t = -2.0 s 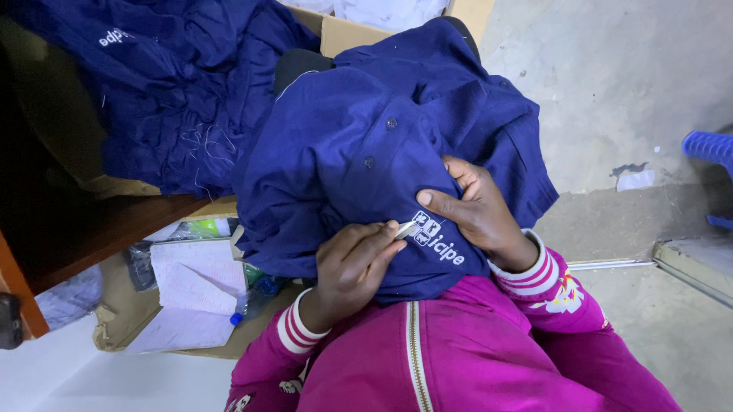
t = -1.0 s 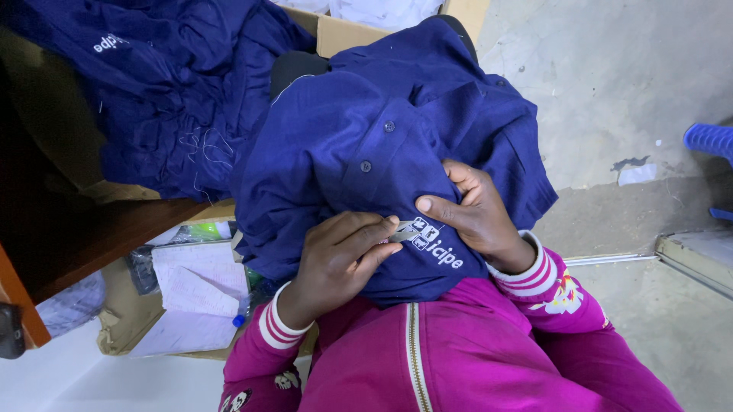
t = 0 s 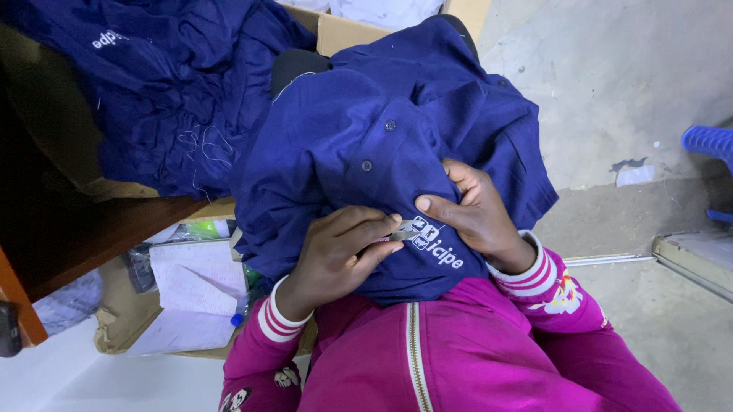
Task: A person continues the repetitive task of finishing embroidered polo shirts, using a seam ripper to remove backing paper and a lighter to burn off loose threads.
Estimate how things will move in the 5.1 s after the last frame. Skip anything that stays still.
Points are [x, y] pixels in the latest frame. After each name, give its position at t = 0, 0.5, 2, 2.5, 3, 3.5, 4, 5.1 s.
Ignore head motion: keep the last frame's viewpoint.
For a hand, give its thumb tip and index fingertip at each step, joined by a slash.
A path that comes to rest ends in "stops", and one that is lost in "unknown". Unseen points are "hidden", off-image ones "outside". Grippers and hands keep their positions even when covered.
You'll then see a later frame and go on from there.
left hand: [398, 247]/[402, 228] [398, 244]/[403, 226] [402, 237]/[407, 226] [398, 244]/[401, 227] [401, 244]/[406, 229] [397, 236]/[404, 229] [399, 234]/[405, 225] [413, 247]/[410, 226]

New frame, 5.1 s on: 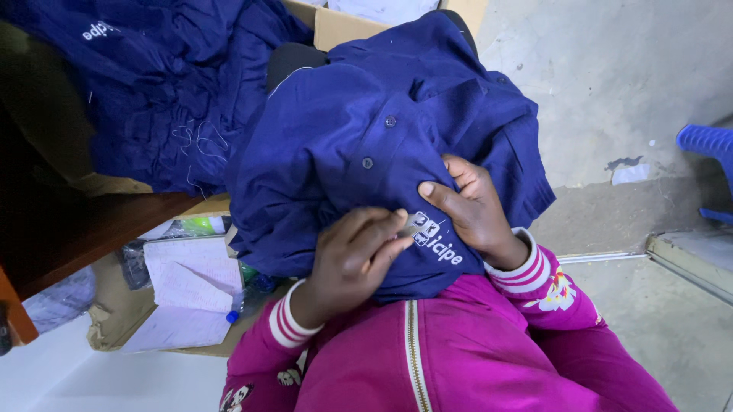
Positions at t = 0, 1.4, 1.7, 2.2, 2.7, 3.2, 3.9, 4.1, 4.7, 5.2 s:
small metal thread snips: [404, 230] [409, 236] [403, 250] [402, 248] [406, 245] [401, 240] [405, 245] [405, 244] [399, 239] [396, 234]
left hand: [410, 243]/[408, 222] [415, 244]/[418, 233] [410, 261]/[407, 243] [409, 260]/[407, 244] [407, 257]/[408, 245] [403, 252]/[402, 241] [407, 258]/[410, 248] [401, 256]/[406, 249] [401, 251]/[402, 237] [391, 244]/[403, 230]
right hand: [421, 192]/[431, 197] [420, 191]/[434, 198] [419, 182]/[423, 193] [428, 178]/[420, 185] [428, 178]/[417, 178] [426, 181]/[416, 178] [426, 181]/[414, 176] [426, 182]/[415, 179] [424, 183]/[415, 179] [424, 184]/[416, 185]

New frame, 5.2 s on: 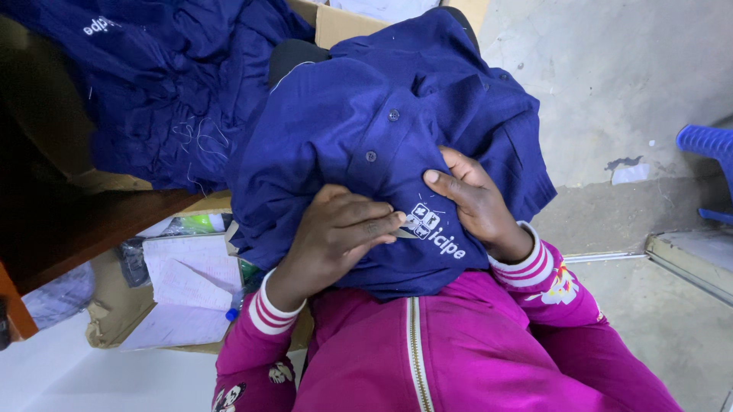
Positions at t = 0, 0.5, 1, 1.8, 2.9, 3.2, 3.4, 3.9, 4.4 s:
navy polo shirt with white logo: [391, 151] [390, 154] [388, 154] [389, 155] [391, 156] [388, 159] [388, 153] [385, 168] [391, 167]
small metal thread snips: [399, 230] [404, 226] [407, 225] [412, 230] [421, 274] [418, 268] [416, 264] [411, 255] [406, 246]
left hand: [394, 241]/[406, 227] [401, 234]/[407, 225] [401, 235]/[408, 225] [410, 241]/[417, 225] [447, 321]/[447, 269] [394, 234]/[413, 206] [415, 264]/[432, 237] [349, 197]/[353, 157] [411, 269]/[410, 223]
right hand: [427, 181]/[419, 182] [426, 180]/[421, 181] [422, 181]/[419, 186] [420, 179]/[422, 187] [430, 183]/[434, 192] [459, 165]/[438, 162] [456, 158]/[411, 172] [430, 166]/[386, 180] [418, 199]/[409, 177]

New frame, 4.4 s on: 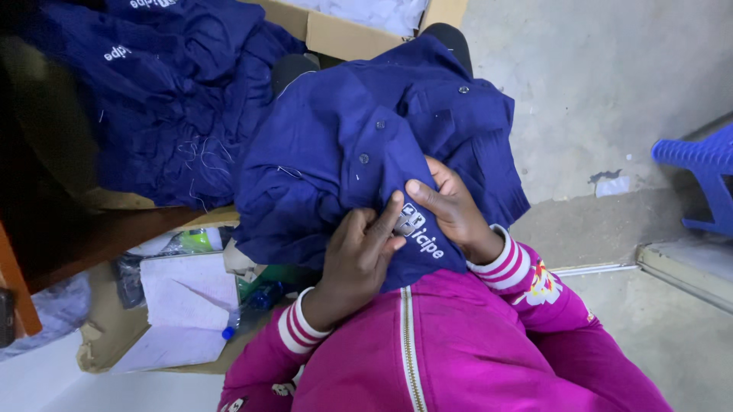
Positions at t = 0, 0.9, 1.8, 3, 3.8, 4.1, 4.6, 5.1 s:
small metal thread snips: [397, 227] [399, 240] [403, 258] [393, 243] [398, 239] stops
left hand: [403, 249]/[400, 205] [396, 256]/[403, 233] [405, 274]/[404, 249] [391, 254]/[401, 233] [393, 244]/[401, 234] [380, 229]/[401, 216] [398, 249]/[400, 232] [394, 244]/[401, 231]
right hand: [407, 188]/[398, 170] [406, 215]/[409, 191] [426, 240]/[423, 203] [426, 236]/[431, 212] [417, 236]/[417, 207] [417, 237]/[419, 211] [418, 238]/[425, 215] [417, 236]/[426, 215]

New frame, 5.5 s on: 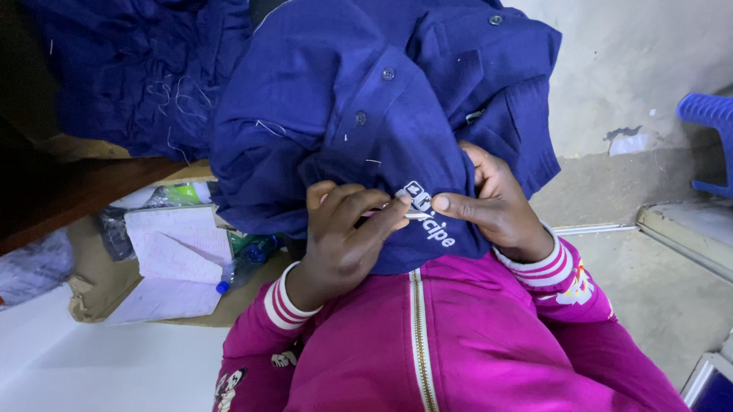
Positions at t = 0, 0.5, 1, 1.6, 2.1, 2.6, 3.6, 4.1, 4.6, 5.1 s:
small metal thread snips: [407, 212] [404, 238] [406, 237] [399, 225] [407, 234] [408, 230] [415, 246] stops
left hand: [396, 228]/[407, 210] [413, 256]/[408, 229] [412, 253]/[410, 228] [408, 247]/[401, 221] [416, 250]/[410, 226] [412, 245]/[411, 227] [422, 263]/[417, 237] [422, 257]/[415, 233] stops
right hand: [433, 206]/[443, 183] [431, 197]/[427, 171] [428, 191]/[421, 167] [427, 188]/[420, 165] [426, 188]/[419, 165] [427, 189]/[420, 165] [434, 210]/[449, 194] [431, 202]/[452, 190] stops

